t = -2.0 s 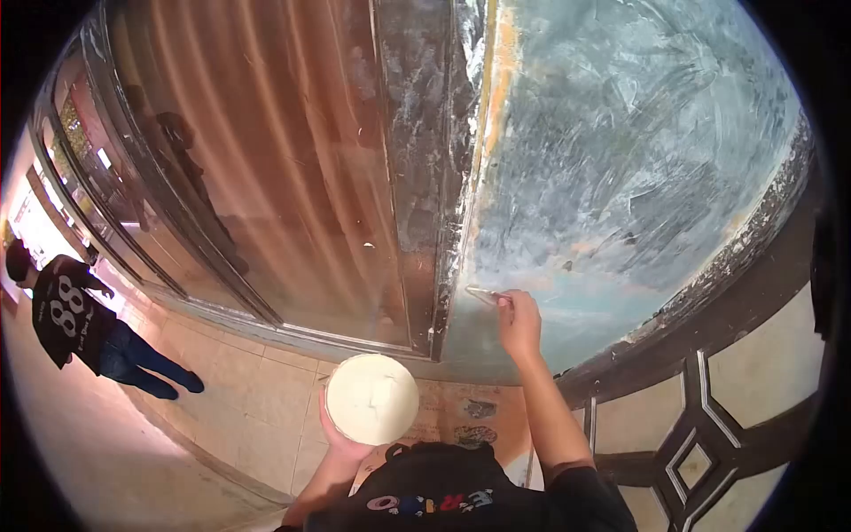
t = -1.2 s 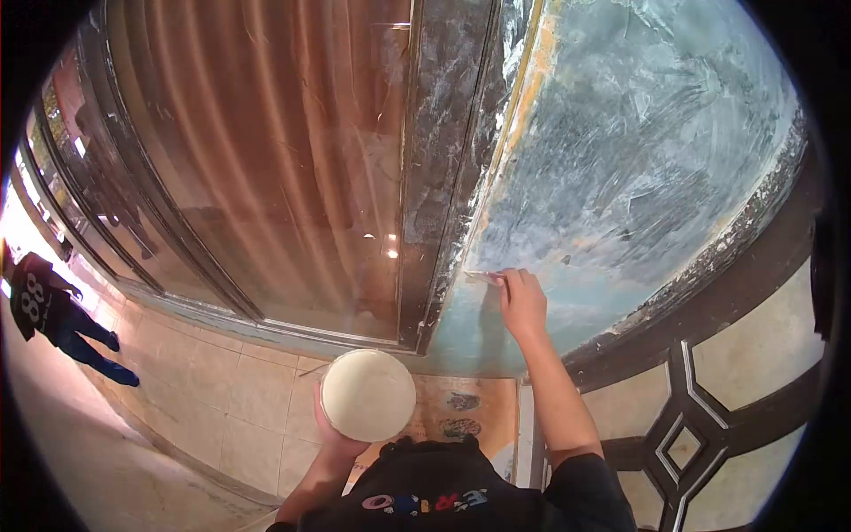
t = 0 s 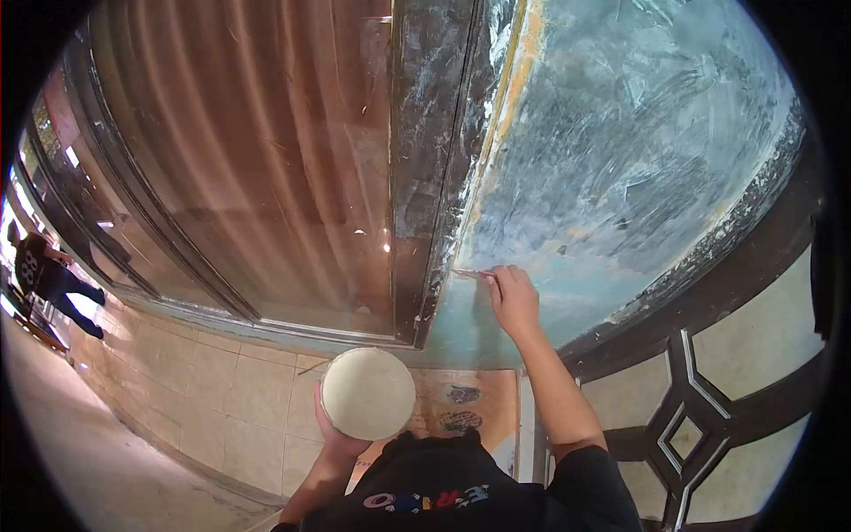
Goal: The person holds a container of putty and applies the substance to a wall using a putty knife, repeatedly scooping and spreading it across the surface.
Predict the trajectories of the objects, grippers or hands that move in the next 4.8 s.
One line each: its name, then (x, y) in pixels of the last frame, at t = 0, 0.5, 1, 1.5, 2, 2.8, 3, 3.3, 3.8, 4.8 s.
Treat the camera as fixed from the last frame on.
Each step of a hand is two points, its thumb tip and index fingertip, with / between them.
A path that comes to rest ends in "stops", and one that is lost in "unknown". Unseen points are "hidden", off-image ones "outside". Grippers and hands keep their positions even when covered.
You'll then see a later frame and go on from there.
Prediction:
round container of putty: (368, 394) (376, 392) (394, 397) (418, 403) (436, 412) (415, 411) (395, 404) (386, 393) (390, 386) (437, 379)
red-handled putty knife: (471, 274) (478, 275) (487, 274) (484, 276) (481, 283) (485, 278) (485, 277) (487, 278) (486, 274) (474, 356)
left hand: (362, 408)/(342, 368) (322, 379)/(366, 359) (346, 385)/(386, 365) (360, 398)/(400, 370) (381, 412)/(418, 380) (360, 423)/(386, 388) (338, 400)/(378, 371) (329, 382)/(374, 359) (332, 375)/(380, 354) (383, 364)/(427, 340)
right hand: (491, 277)/(492, 274) (494, 277)/(495, 275) (504, 276)/(506, 271) (497, 285)/(498, 280) (497, 283)/(495, 278) (500, 282)/(499, 277) (503, 279)/(502, 275) (506, 280)/(505, 276) (502, 277)/(503, 273) (467, 334)/(455, 315)

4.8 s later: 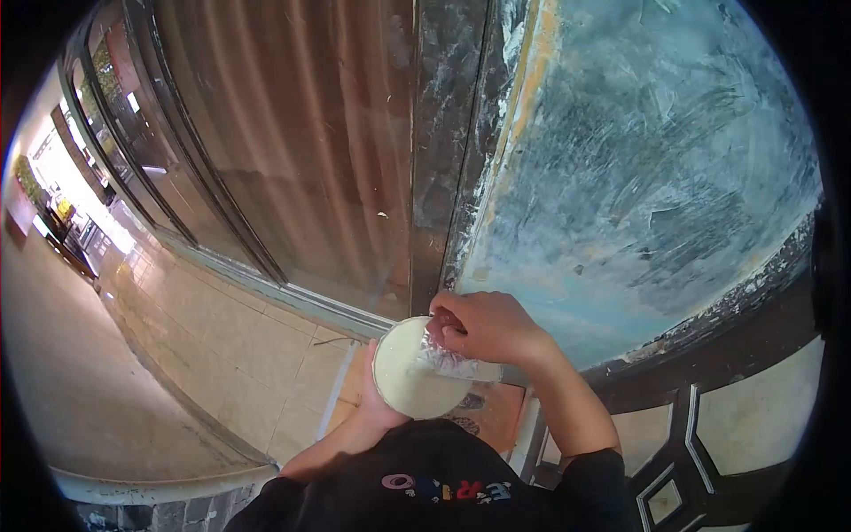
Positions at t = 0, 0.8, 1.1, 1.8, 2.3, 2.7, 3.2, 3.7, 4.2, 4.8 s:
round container of putty: (419, 368) (410, 357) (395, 357) (380, 362) (375, 369) (367, 372) stops
red-handled putty knife: (452, 352) (482, 327) (488, 332) (495, 281) (500, 274) (499, 276) (484, 285) (499, 271) (483, 279) (476, 283)
left hand: (370, 341)/(419, 329) (359, 332)/(408, 318) (340, 335)/(389, 321) (324, 351)/(369, 330) (322, 350)/(369, 335) (318, 354)/(357, 337) (304, 358)/(347, 340) (306, 360)/(348, 343) (310, 361)/(353, 344) (310, 353)/(355, 338)
right hand: (450, 328)/(444, 307) (499, 328)/(496, 311) (502, 337)/(503, 330) (513, 283)/(516, 281) (512, 283)/(515, 280) (514, 283)/(515, 281) (507, 288)/(510, 283) (518, 281)/(520, 273) (499, 286)/(503, 274) (498, 285)/(499, 276)

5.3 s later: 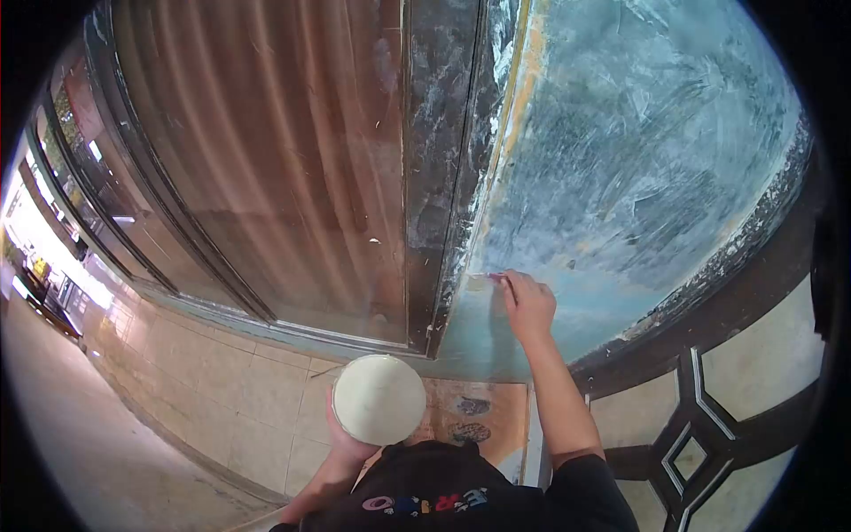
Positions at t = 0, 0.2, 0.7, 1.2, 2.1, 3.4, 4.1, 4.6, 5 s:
round container of putty: (379, 399) (381, 398) (384, 400) (390, 397) (390, 404) (394, 389) (406, 397) stops
red-handled putty knife: (491, 278) (480, 283) (487, 279) (481, 289) (502, 269) (426, 382) (431, 379) (482, 353) (498, 297)
left hand: (328, 389)/(367, 368) (332, 390)/(366, 368) (345, 393)/(370, 370) (336, 386)/(376, 363) (335, 393)/(376, 372) (340, 374)/(390, 354) (353, 382)/(401, 363) (350, 385)/(396, 364) (357, 393)/(397, 371)
right hand: (501, 283)/(503, 277) (494, 288)/(494, 280) (502, 284)/(503, 276) (500, 289)/(500, 281) (517, 280)/(518, 272) (433, 374)/(419, 347) (437, 365)/(430, 340) (492, 353)/(495, 342) (514, 300)/(517, 296)

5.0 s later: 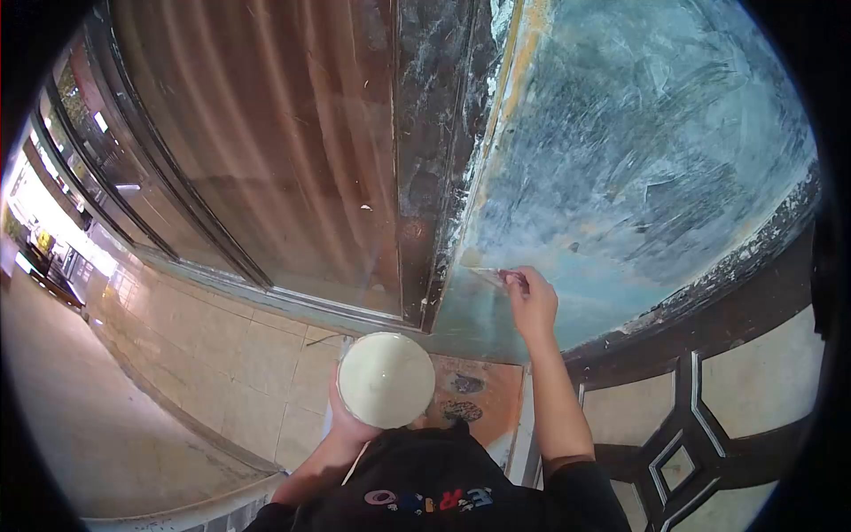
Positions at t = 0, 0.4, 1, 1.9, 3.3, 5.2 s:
round container of putty: (386, 379) (372, 377) (363, 363) (373, 360) (384, 367) (442, 371)
red-handled putty knife: (493, 275) (499, 250) (487, 262) (476, 262) (480, 273) (549, 321)
left hand: (336, 367)/(380, 346) (321, 362)/(365, 343) (312, 359)/(358, 333) (322, 348)/(366, 330) (331, 350)/(379, 334) (389, 408)/(429, 346)
right hand: (510, 280)/(514, 276) (509, 260)/(510, 256) (503, 266)/(504, 264) (497, 268)/(499, 264) (495, 274)/(496, 270) (561, 323)/(564, 319)

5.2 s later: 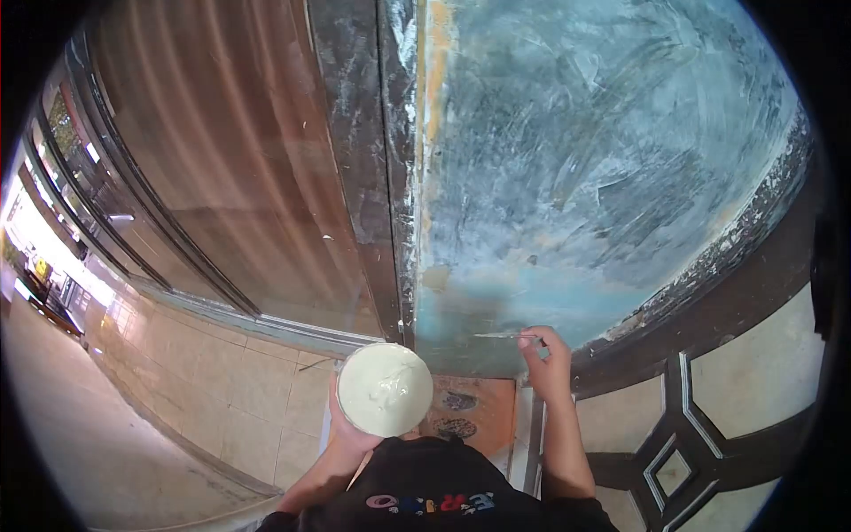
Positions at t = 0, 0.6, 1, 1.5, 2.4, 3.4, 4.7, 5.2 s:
round container of putty: (384, 390) (463, 396) (463, 404) (444, 401) (377, 380) (353, 389) (348, 384) (342, 379)
red-handled putty knife: (509, 336) (523, 373) (517, 380) (500, 379) (438, 368) (464, 297) (458, 290) (476, 276)
left hand: (334, 424)/(372, 367) (414, 400)/(452, 366) (413, 393)/(449, 371) (390, 386)/(435, 368) (325, 365)/(371, 345) (308, 385)/(339, 360) (336, 393)/(335, 356) (312, 374)/(336, 348)
right hand: (522, 338)/(525, 333) (524, 353)/(523, 343) (514, 355)/(510, 340) (494, 356)/(493, 343) (463, 364)/(465, 354) (479, 301)/(485, 296) (471, 293)/(479, 289) (481, 284)/(491, 281)

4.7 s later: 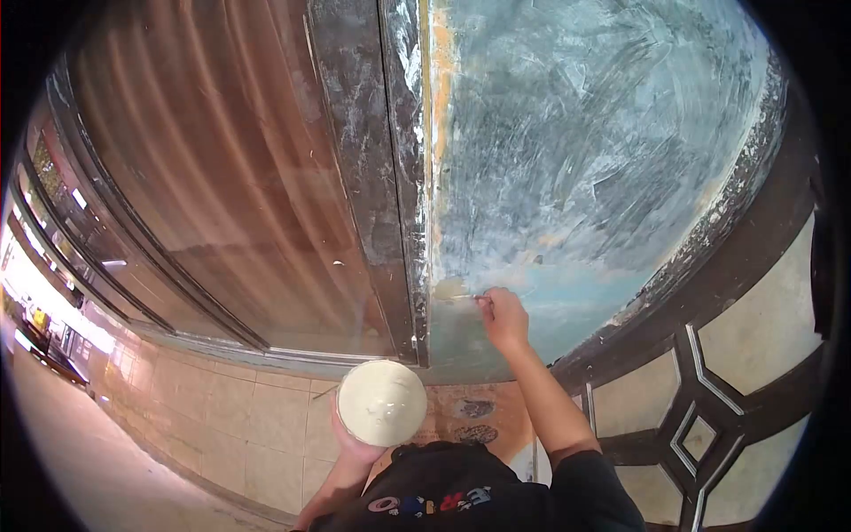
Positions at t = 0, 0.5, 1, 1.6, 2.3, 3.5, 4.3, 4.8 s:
round container of putty: (382, 403) (374, 399) (377, 401) (383, 409) (377, 413) (417, 393) (413, 395) (400, 400)
red-handled putty knife: (471, 298) (487, 282) (477, 292) (459, 289) (443, 298) (465, 365) (473, 351) (492, 315)
left hand: (372, 413)/(364, 378) (345, 398)/(363, 370) (329, 391)/(368, 371) (356, 414)/(371, 384) (335, 425)/(361, 388) (362, 382)/(408, 362) (358, 387)/(397, 360) (347, 394)/(385, 368)
right hand: (483, 300)/(490, 294) (493, 289)/(501, 285) (487, 295)/(495, 290) (475, 293)/(478, 289) (460, 298)/(461, 293) (462, 351)/(457, 327) (484, 345)/(484, 328) (503, 316)/(509, 307)

